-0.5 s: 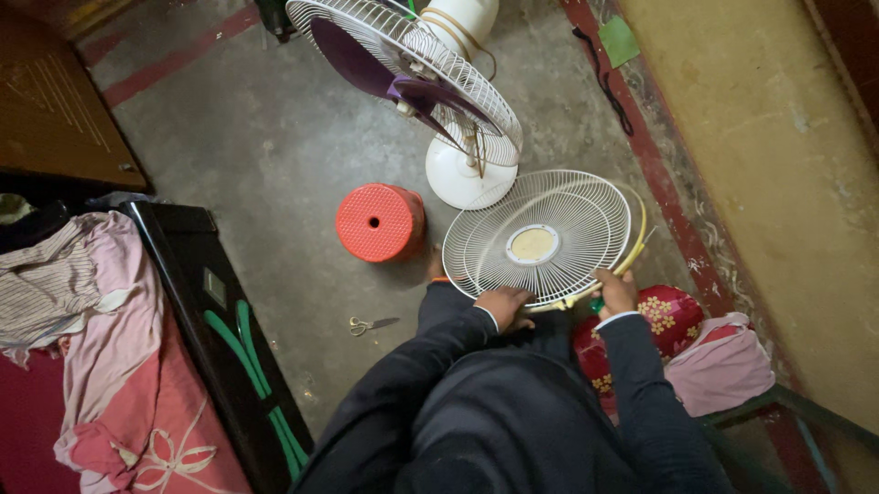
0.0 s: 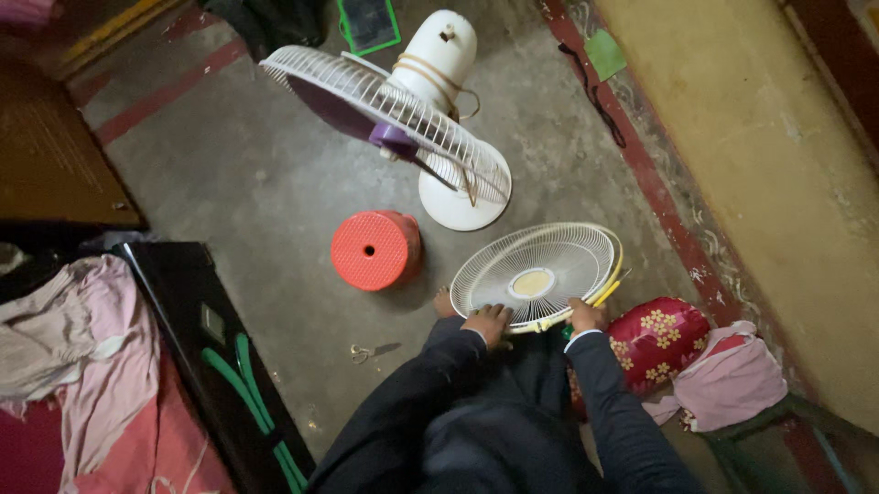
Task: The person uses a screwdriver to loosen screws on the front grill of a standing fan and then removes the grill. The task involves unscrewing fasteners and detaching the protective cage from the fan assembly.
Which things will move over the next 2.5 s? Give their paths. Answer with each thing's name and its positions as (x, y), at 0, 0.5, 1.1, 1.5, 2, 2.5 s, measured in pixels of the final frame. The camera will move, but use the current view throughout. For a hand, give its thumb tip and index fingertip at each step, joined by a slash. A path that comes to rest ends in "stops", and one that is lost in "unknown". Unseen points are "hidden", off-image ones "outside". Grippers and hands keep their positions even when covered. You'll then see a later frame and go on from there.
white round wire fan grill: (532, 283) (557, 239) (532, 207) (544, 215) (537, 219) (537, 219)
yellow and green screwdriver: (599, 299) (603, 245) (585, 225) (597, 237) (610, 237) (583, 257)
left hand: (513, 347)/(513, 307) (522, 307)/(509, 290) (533, 306)/(520, 292) (528, 296)/(518, 286) (521, 290)/(512, 283) (498, 300)/(488, 292)
right hand: (568, 290)/(581, 287) (575, 238)/(594, 232) (562, 221)/(573, 215) (573, 227)/(577, 231) (598, 212)/(600, 209) (568, 258)/(565, 250)

